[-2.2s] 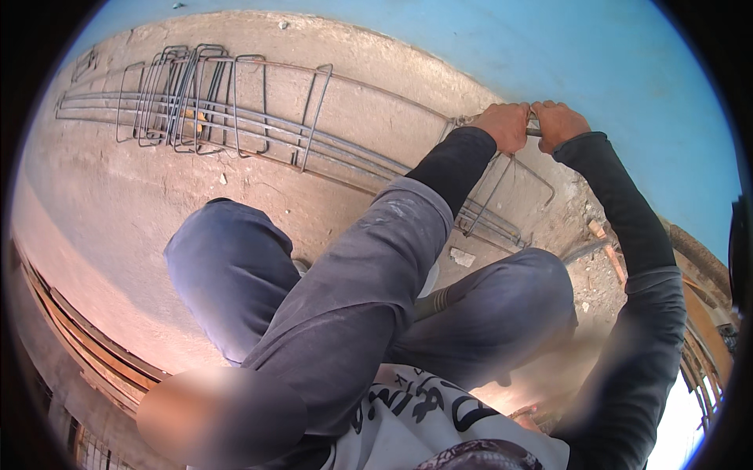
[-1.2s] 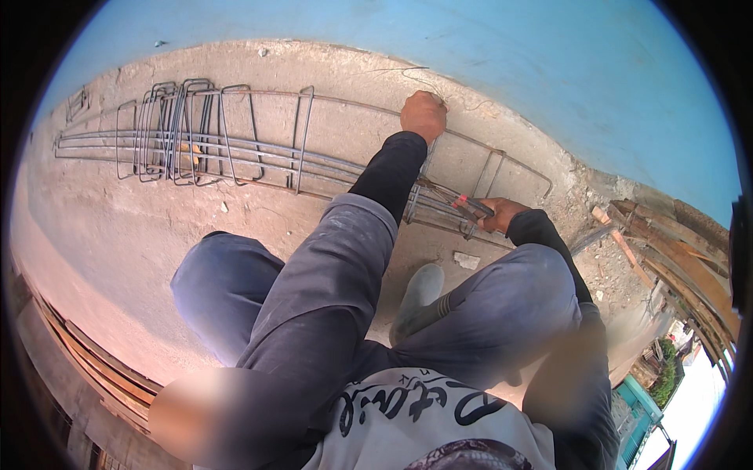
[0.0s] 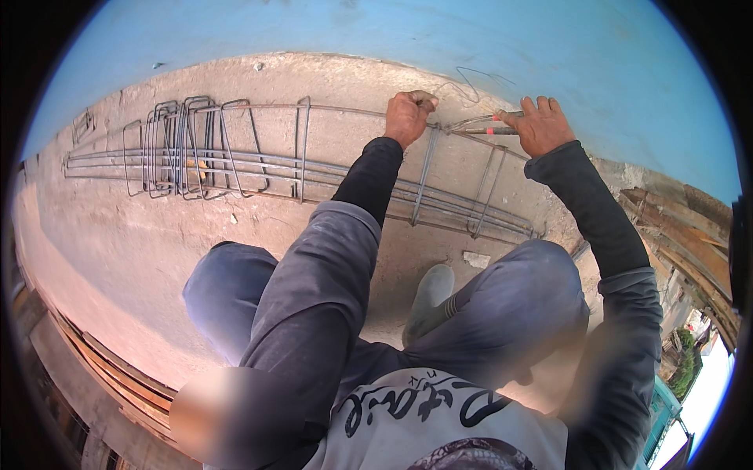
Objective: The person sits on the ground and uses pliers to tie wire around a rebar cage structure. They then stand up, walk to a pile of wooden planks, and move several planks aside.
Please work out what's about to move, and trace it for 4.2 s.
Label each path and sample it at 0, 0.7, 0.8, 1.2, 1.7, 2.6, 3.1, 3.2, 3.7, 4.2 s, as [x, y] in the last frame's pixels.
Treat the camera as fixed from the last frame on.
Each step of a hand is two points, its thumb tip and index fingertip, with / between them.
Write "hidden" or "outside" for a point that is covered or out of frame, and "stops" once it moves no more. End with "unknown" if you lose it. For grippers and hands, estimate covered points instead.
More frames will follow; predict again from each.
steel pliers with red-banded handles: [486, 125] [476, 116] [472, 118] [483, 147] [451, 204] [417, 244] stops
short piece of thin tie wire: [466, 85] [468, 83] [465, 84] [474, 96] [481, 138] [464, 191] [463, 241] [462, 241] [463, 228] [504, 246]
long rebar rod with hooked end: [327, 166] [327, 166] [327, 166] [327, 166] [327, 166] hidden hidden hidden hidden [361, 173]
left hand: [436, 101]/[434, 103] [441, 103]/[438, 104] [438, 104]/[435, 104] [449, 110]/[445, 110] [459, 131]/[452, 128] [457, 199]/[448, 203] [456, 237]/[447, 230] [460, 236]/[449, 228] [465, 225]/[454, 219] [454, 197]/[453, 189]
right hand: [526, 119]/[501, 110] [513, 115]/[507, 102] [506, 115]/[512, 114] [499, 164]/[503, 180] [487, 212]/[462, 200] [462, 216]/[471, 188] [461, 253]/[454, 249] [460, 257]/[453, 249] [468, 243]/[457, 238] [508, 244]/[499, 245]

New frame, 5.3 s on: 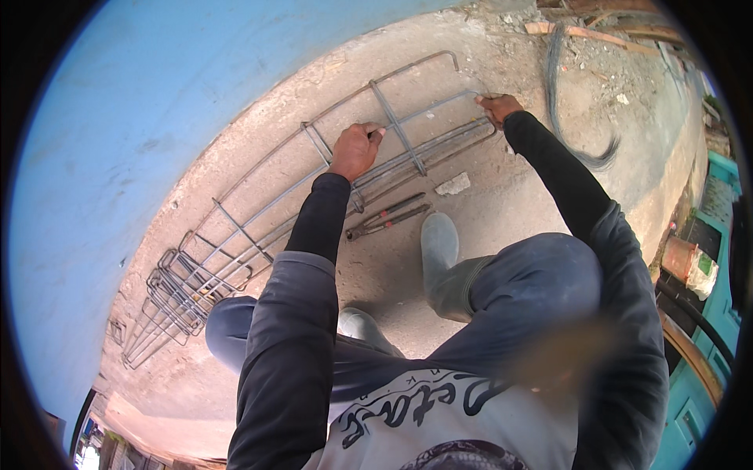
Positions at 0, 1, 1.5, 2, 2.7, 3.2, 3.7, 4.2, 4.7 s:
short piece of thin tie wire: hidden hidden [424, 150] [412, 142] [409, 133] [407, 133] [408, 132] [403, 130] [403, 125]
left hand: [384, 132]/[382, 130] [405, 127]/[399, 127] [395, 129]/[392, 128] [395, 128]/[388, 126] [393, 129]/[390, 123] [394, 129]/[387, 116] [397, 129]/[391, 124] [395, 128]/[388, 118] [399, 119]/[393, 109]
right hand: [475, 98]/[478, 103] [481, 108]/[483, 102] [418, 144]/[415, 146] [410, 135]/[401, 133] [412, 128]/[404, 128] [408, 136]/[399, 136] [413, 140]/[409, 142] [408, 135]/[403, 134] [408, 138]/[401, 139]

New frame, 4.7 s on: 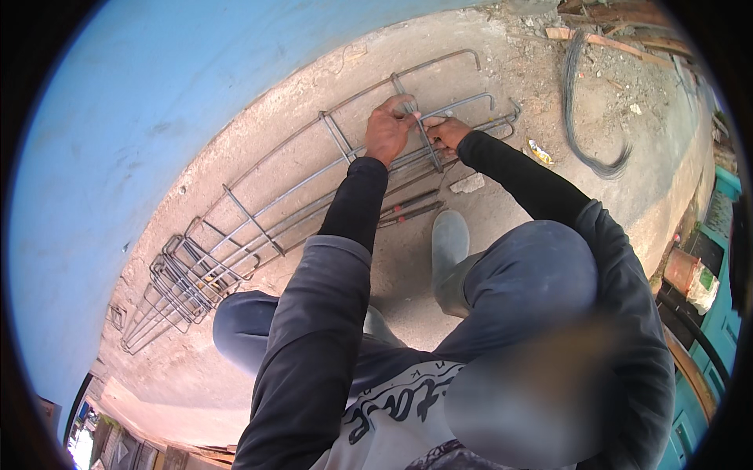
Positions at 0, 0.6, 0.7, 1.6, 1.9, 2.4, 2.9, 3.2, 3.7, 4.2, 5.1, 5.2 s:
short piece of thin tie wire: [421, 120] [424, 120] [424, 121] [418, 120] [420, 120] [416, 119] [420, 123] [431, 133] [432, 132] [420, 121] [425, 124] [425, 127]
left hand: [418, 114]/[413, 104] [425, 118]/[418, 115] [424, 125]/[419, 119] [418, 131]/[410, 120] [416, 126]/[410, 111] [408, 116]/[409, 112] [418, 126]/[423, 119] [421, 124]/[425, 118] [418, 123]/[423, 120] [416, 123]/[415, 107] stops
right hand: [426, 133]/[418, 134] [424, 132]/[419, 130] [423, 128]/[420, 129] [422, 133]/[430, 120] [422, 123]/[436, 124] [419, 123]/[425, 129] [423, 126]/[427, 131] [443, 135]/[440, 142] [461, 154]/[447, 149] [438, 132]/[437, 130] [439, 127]/[439, 140] [439, 126]/[436, 141]

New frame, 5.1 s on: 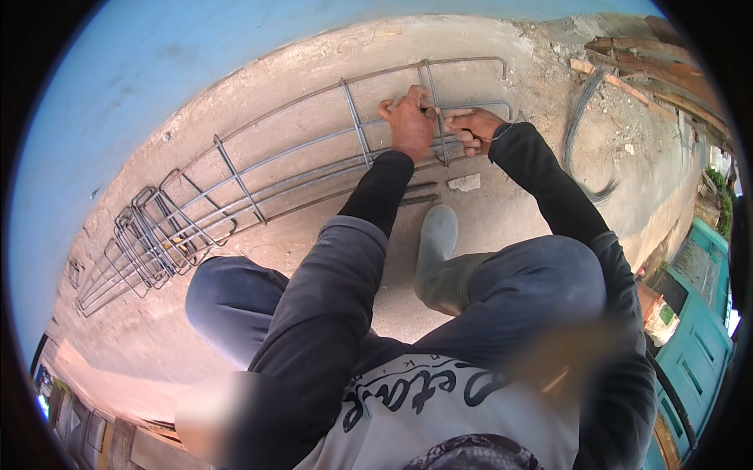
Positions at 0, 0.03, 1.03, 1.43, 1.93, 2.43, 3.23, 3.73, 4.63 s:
steel pliers with red-banded handles: [408, 195] [408, 195] [406, 204] [504, 205] [522, 108] [497, 97] [501, 91] [549, 89] [491, 105]
left hand: [434, 112]/[429, 99] [432, 112]/[428, 100] [391, 119]/[389, 116] [392, 120]/[393, 117] [391, 120]/[392, 118] [393, 119]/[394, 118] [398, 117]/[396, 115] [406, 115]/[405, 115] [399, 116]/[395, 115]
right hand: [450, 121]/[446, 134] [450, 120]/[444, 135] [397, 213]/[393, 195] [505, 223]/[500, 209] [548, 128]/[521, 99] [522, 109]/[496, 89] [522, 110]/[507, 91] [551, 111]/[539, 89] [517, 110]/[495, 95]

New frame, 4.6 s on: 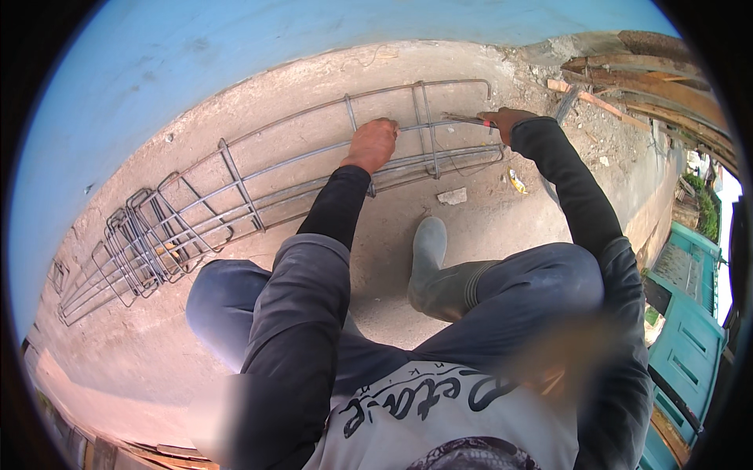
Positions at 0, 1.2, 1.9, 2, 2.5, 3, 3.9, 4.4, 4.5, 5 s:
steel pliers with red-banded handles: [480, 121] [460, 126] [460, 126] [463, 123] [464, 127] [468, 130] [483, 152] [473, 131] [478, 133] [482, 135]
left hand: [394, 132]/[390, 132] [393, 131]/[394, 131] [420, 184]/[415, 122] [419, 184]/[415, 123] [419, 184]/[416, 124] [419, 183]/[416, 124] [472, 146]/[470, 117] [466, 134]/[472, 117] [471, 134]/[475, 109] [477, 139]/[483, 127]
right hand: [500, 127]/[480, 114] [475, 134]/[478, 129] [477, 128]/[478, 130] [479, 126]/[477, 127] [478, 131]/[479, 131] [482, 137]/[487, 137] [476, 150]/[487, 165] [498, 139]/[497, 128] [497, 145]/[501, 143] [498, 139]/[503, 129]

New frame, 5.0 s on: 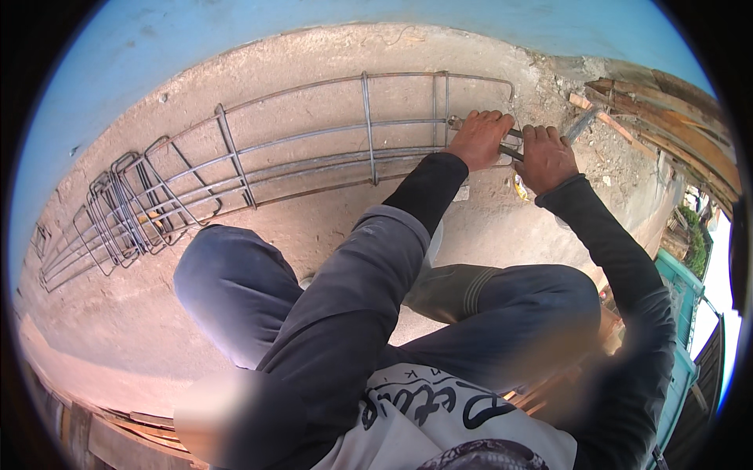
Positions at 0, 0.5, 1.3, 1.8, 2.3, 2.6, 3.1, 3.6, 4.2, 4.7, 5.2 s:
steel pliers with red-banded handles: [504, 141] [503, 148] [502, 157] [500, 174] [487, 139] stops
short piece of thin tie wire: hidden hidden hidden hidden [409, 59] [435, 64] [421, 97] [370, 127] [369, 120] [362, 121] [362, 127]
left hand: [496, 143]/[506, 132] [496, 148]/[505, 141] [492, 155]/[500, 149] [487, 172]/[498, 160] [420, 54]/[427, 58] [420, 52]/[433, 55] [397, 153]/[392, 159] [360, 121]/[361, 107] [374, 104]/[366, 106] [366, 120]/[362, 120] [359, 138]/[352, 124]
right hand: [519, 149]/[526, 140] [509, 172]/[518, 178] [508, 159]/[516, 186] [516, 190]/[500, 199] [507, 159]/[505, 150] [489, 80]/[466, 70] [426, 103]/[416, 104] [370, 134]/[365, 132] [374, 135]/[371, 135] [359, 122]/[364, 133] [362, 122]/[369, 130]

